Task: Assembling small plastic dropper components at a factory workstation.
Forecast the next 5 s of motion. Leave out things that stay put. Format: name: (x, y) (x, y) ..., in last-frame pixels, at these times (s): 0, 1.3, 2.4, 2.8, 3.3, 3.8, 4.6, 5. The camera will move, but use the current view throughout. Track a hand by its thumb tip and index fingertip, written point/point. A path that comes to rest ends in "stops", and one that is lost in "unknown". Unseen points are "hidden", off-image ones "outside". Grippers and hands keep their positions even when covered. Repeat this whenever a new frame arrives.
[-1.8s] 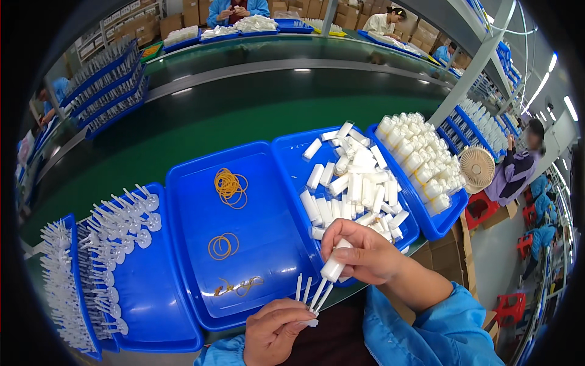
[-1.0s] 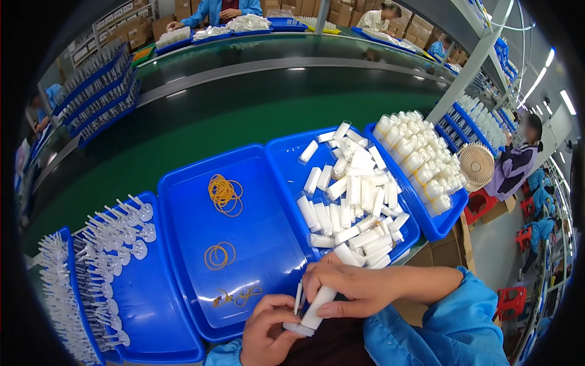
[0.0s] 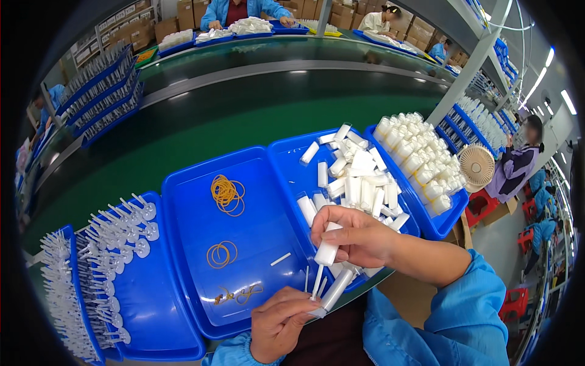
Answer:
clear pronged plastic base: (314, 308) (285, 328) (293, 322) (298, 322) (312, 312) (290, 310) (301, 310) (308, 323)
white plastic sleeve: (336, 288) (294, 300) (308, 302) (316, 306) (309, 296) (301, 286) (315, 291) hidden
white plastic sleeve: (328, 243) (271, 295) (292, 300) (300, 302) (296, 290) (283, 287) (292, 290) (293, 291)
white plastic sleeve: (323, 174) (323, 174) (323, 174) (323, 174) (323, 174) (308, 169) (311, 254) (314, 298)
thin white stick: (281, 259) (275, 262) (294, 267) (303, 296) hidden hidden hidden hidden
left hand: (313, 310)/(313, 303) (291, 329)/(282, 322) (293, 323)/(293, 320) (298, 328)/(302, 321) (302, 325)/(313, 323) (287, 313)/(293, 313) (297, 313)/(304, 313) (300, 320)/(303, 321)
right hand: (326, 235)/(316, 229) (298, 270)/(283, 254) (309, 268)/(295, 267) (318, 290)/(310, 286) (320, 313)/(317, 307) (315, 178)/(312, 158) (312, 257)/(300, 242) (313, 294)/(308, 283)

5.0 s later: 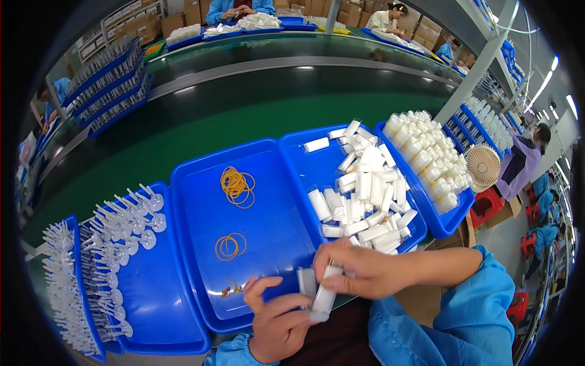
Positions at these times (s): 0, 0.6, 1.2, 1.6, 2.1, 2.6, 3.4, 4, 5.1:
clear pronged plastic base: (317, 317) (298, 310) (306, 305) (310, 310) (302, 326) hidden hidden hidden hidden
white plastic sleeve: hidden hidden (307, 278) (306, 285) (281, 304) (255, 321) hidden hidden hidden
white plastic sleeve: (306, 282) (285, 283) (289, 276) (293, 282) (287, 295) (241, 323) hidden hidden hidden
white plastic sleeve: (326, 290) (302, 281) (319, 281) (322, 291) (285, 315) (246, 336) hidden hidden hidden
white plastic sleeve: (316, 145) (315, 145) (300, 240) (305, 260) (285, 304) (227, 337) (244, 344) (265, 307) (487, 169)
yellow rubber band: (235, 244) (235, 244) (235, 244) (235, 244) (235, 244) (228, 248) (282, 294) (306, 336) hidden
left hand: (309, 313)/(313, 314) (300, 312)/(286, 301) (303, 312)/(309, 304) (300, 312)/(307, 310) (301, 320)/(242, 302) (288, 344)/(272, 324) outside/(280, 342) (299, 311)/(221, 249) (151, 261)/(143, 243)
right hand: (325, 287)/(319, 275) (318, 150)/(310, 139) (296, 231)/(276, 218) (304, 247)/(306, 246) (302, 299)/(299, 292) (226, 252)/(219, 245) (281, 279)/(271, 274) (395, 360)/outside (482, 164)/(489, 164)

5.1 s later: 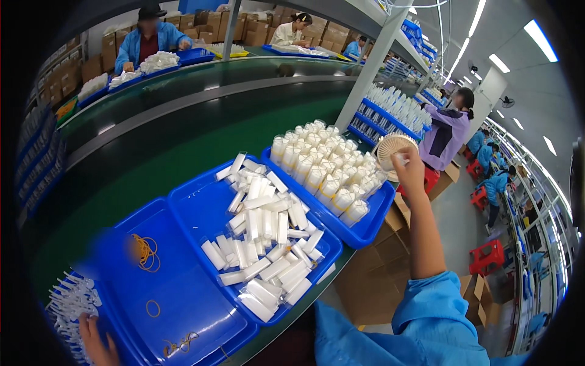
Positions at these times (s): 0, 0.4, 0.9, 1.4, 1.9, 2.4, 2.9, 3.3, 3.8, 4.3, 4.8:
white plastic sleeve: (399, 162) (393, 171) (383, 203) (355, 213) stops
clear pronged plastic base: hidden hidden hidden (100, 362) (218, 364) (254, 361) (253, 358) (254, 356) (258, 354) (233, 356) (251, 353)
white plastic sleeve: hidden hidden hidden hidden (257, 262) (271, 286) (259, 303) (259, 302) (263, 328) (230, 329) (260, 330)
white plastic sleeve: (232, 277) (232, 277) (232, 277) (232, 277) (232, 277) (232, 277) (232, 277) (232, 277) (232, 277) (237, 267) (241, 294)
left hand: (105, 333)/(92, 318) (91, 322)/(81, 306) (83, 316)/(78, 306) outside outside/(202, 357) outside/(254, 363) (253, 362)/(254, 360) (255, 359)/(255, 355) (261, 360)/(257, 357) (238, 357)/(224, 350) (251, 357)/(251, 353)
right hand: (397, 156)/(405, 153) (382, 156)/(388, 152) (387, 195)/(395, 186) (383, 194)/(382, 196) (267, 267)/(254, 256) (259, 289)/(266, 269) (258, 299)/(247, 282) (257, 301)/(252, 289) (259, 323)/(260, 318) (242, 276)/(230, 261) (235, 282)/(217, 271)

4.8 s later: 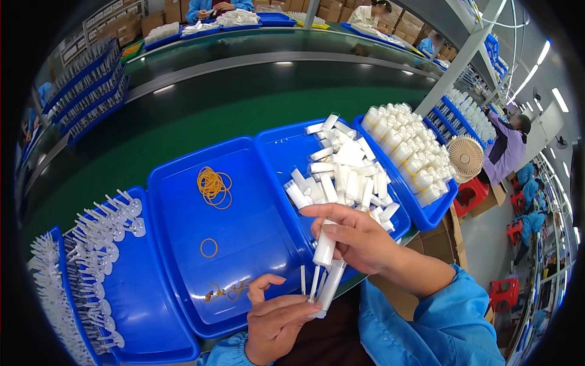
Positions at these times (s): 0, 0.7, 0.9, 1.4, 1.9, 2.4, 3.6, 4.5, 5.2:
clear pronged plastic base: (314, 309) (321, 314) (319, 313) (308, 311) (290, 304) (302, 309) (314, 310) (311, 312) (289, 310)
white plastic sleeve: (331, 285) (338, 301) (332, 303) (318, 289) (302, 273) (301, 279) (302, 280) hidden (275, 279)
white plastic sleeve: (325, 243) (343, 268) (339, 276) (324, 280) (290, 272) (314, 280) (323, 293) hidden hidden
white plastic sleeve: (300, 180) (300, 180) (300, 180) (300, 180) (300, 180) (301, 180) (326, 265) (315, 286) (299, 279)
white plastic sleeve: (321, 154) (321, 154) (321, 154) (321, 154) (321, 154) (321, 154) (321, 154) (321, 154) (305, 145)
left hand: (312, 313)/(314, 309) (317, 321)/(328, 322) (313, 320)/(322, 322) (311, 317)/(299, 308) (299, 303)/(284, 299) (301, 311)/(301, 309) (311, 316)/(317, 313) (313, 314)/(301, 308) (293, 312)/(284, 306)
right hand: (325, 229)/(304, 217) (337, 253)/(335, 253) (335, 260)/(332, 262) (326, 265)/(325, 261) (295, 188)/(299, 167) (286, 202)/(282, 169) (314, 259)/(318, 254) (305, 277)/(298, 273) (303, 153)/(300, 137)

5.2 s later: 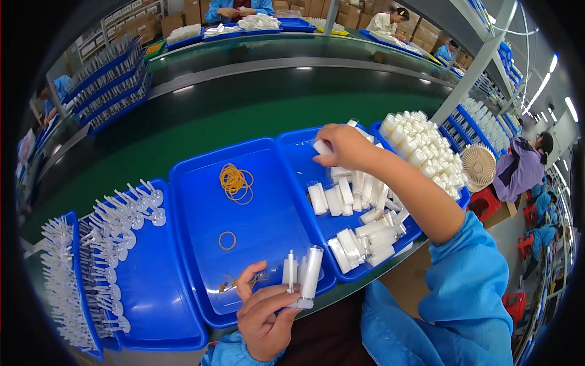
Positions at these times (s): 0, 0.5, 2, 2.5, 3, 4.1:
clear pronged plastic base: (300, 303) (317, 302) (312, 333) hidden hidden hidden
white plastic sleeve: (289, 272) (301, 274) hidden hidden hidden hidden
white plastic sleeve: (312, 272) (327, 275) hidden hidden hidden hidden
white plastic sleeve: (323, 148) (316, 229) (296, 308) (233, 317) (212, 312) (299, 321)
yellow rubber band: (227, 241) (227, 241) (227, 241) (224, 242) hidden (330, 298)
left hand: (303, 304)/(296, 299) (316, 309)/(317, 299) (307, 321)/(269, 298) (277, 326)/(263, 310) (266, 316)/(245, 303) (319, 307)/(259, 289)
right hand: (320, 156)/(318, 141) (296, 230)/(286, 196) (312, 324)/(309, 315) (229, 241)/(223, 232) (267, 295)/(252, 289) (327, 313)/(289, 291)

